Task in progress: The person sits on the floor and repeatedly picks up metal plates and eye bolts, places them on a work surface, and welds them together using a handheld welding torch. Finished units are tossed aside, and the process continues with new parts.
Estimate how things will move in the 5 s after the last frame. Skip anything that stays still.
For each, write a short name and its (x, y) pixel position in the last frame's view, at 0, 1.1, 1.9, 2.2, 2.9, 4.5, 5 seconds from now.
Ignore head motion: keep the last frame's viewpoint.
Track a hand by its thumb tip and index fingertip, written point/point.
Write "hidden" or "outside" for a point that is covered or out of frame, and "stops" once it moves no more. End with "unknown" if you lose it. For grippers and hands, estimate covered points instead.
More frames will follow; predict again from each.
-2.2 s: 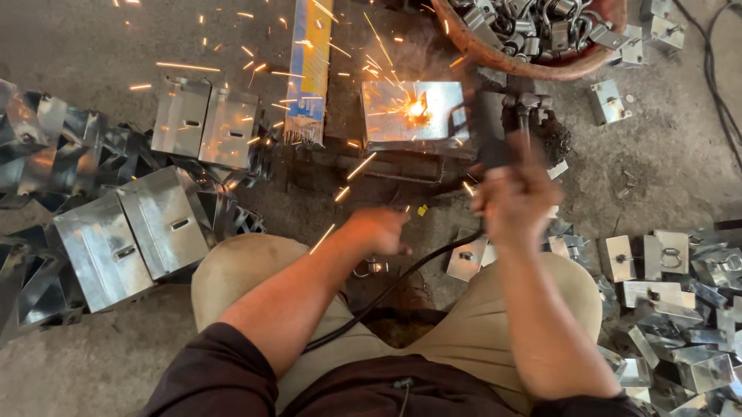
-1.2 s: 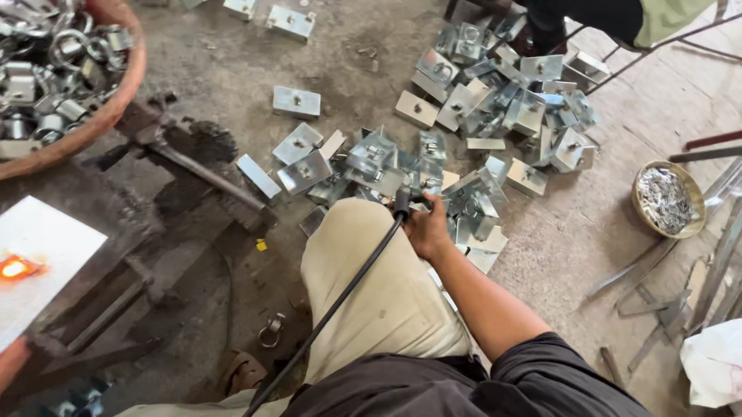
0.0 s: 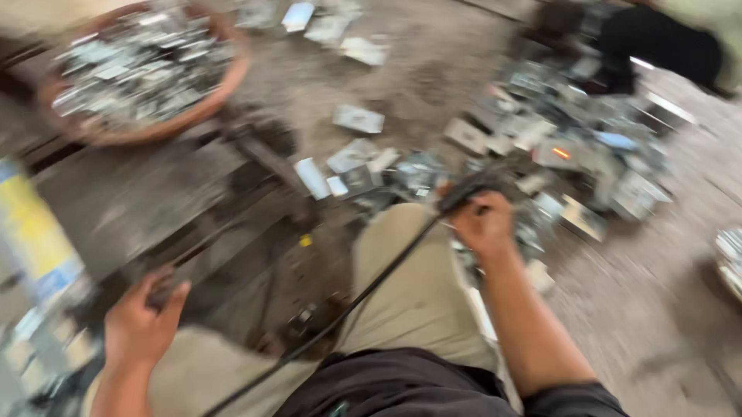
black welding electrode holder with cable: (466, 191) (276, 203) (275, 203) (269, 214) (249, 223) (258, 297) hidden
thin welding rod: hidden hidden hidden (52, 323) hidden (122, 285) hidden
left hand: (191, 283)/(176, 266) (81, 288)/(70, 301) (77, 309)/(83, 312) (84, 325)/(81, 329) outside (32, 331)/(17, 337) (62, 410)/outside
right hand: (480, 201)/(465, 182) (294, 215)/(294, 182) (294, 221)/(295, 189) (291, 230)/(289, 195) (269, 238)/(265, 209) (288, 275)/(279, 273) unknown

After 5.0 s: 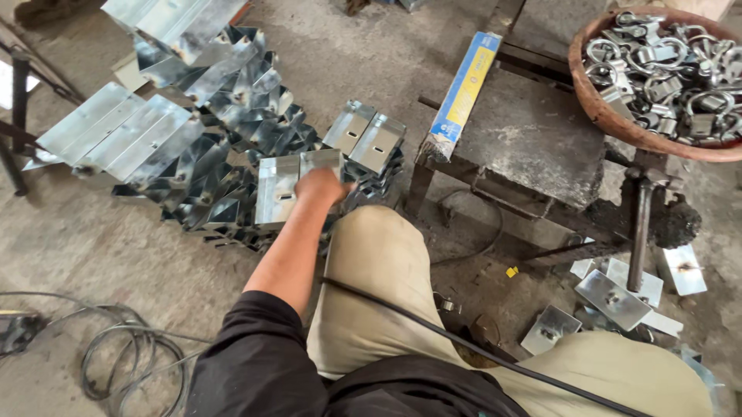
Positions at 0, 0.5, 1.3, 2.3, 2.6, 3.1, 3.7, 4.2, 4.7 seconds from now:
slotted metal plate box: (322, 169) (404, 160) (546, 216) (546, 216) (546, 216) (535, 193) (535, 199) (541, 197) (540, 190)
metal eye ring with bracket: hidden hidden hidden (693, 159) (578, 166) (532, 173) (539, 178) (535, 186) (530, 176)
metal-handled hammer: (640, 226) (640, 226) (640, 226) (640, 226) (640, 226) (661, 214) (733, 265) outside (627, 216)
left hand: (355, 186)/(327, 180) (370, 149)/(373, 150) (604, 169)/(573, 164) (711, 145)/(678, 153) (584, 149)/(583, 147) (541, 157)/(536, 150) (550, 163)/(545, 159) (535, 168)/(533, 144) (529, 157)/(521, 145)

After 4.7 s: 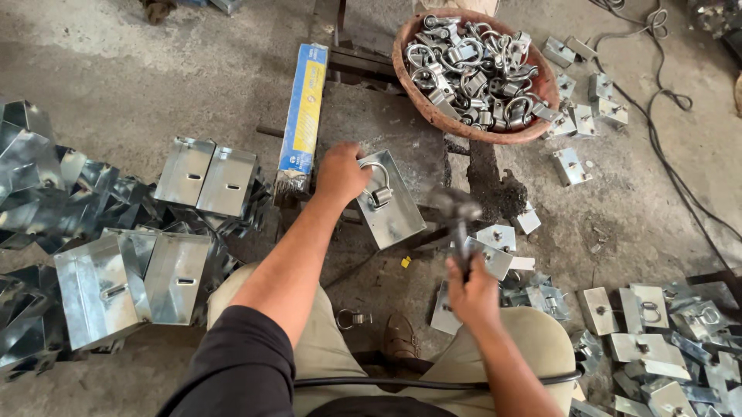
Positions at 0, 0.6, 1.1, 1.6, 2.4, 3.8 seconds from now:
black welding electrode holder with cable: hidden hidden (545, 366) (577, 342) (548, 280) (497, 280)
slotted metal plate box: (388, 200) (390, 159) (373, 163) (364, 158) stops
metal eye ring with bracket: (377, 185) (390, 150) (373, 154) (363, 151) (363, 147) (359, 145)
metal-handled hammer: (459, 232) (499, 192) (483, 214) stops
thin welding rod: (477, 273) (477, 273) (453, 278) (539, 265) (538, 253) (471, 181)
left hand: (371, 166)/(361, 156) (381, 224)/(378, 200) (371, 153)/(372, 150) (364, 146)/(362, 140) (358, 139)/(358, 132) (353, 138)/(354, 133)
right hand: (449, 261)/(460, 261) (487, 227)/(497, 205) (549, 346)/(551, 369) (589, 345)/(586, 340) (533, 280)/(541, 278) (466, 285)/(507, 272)

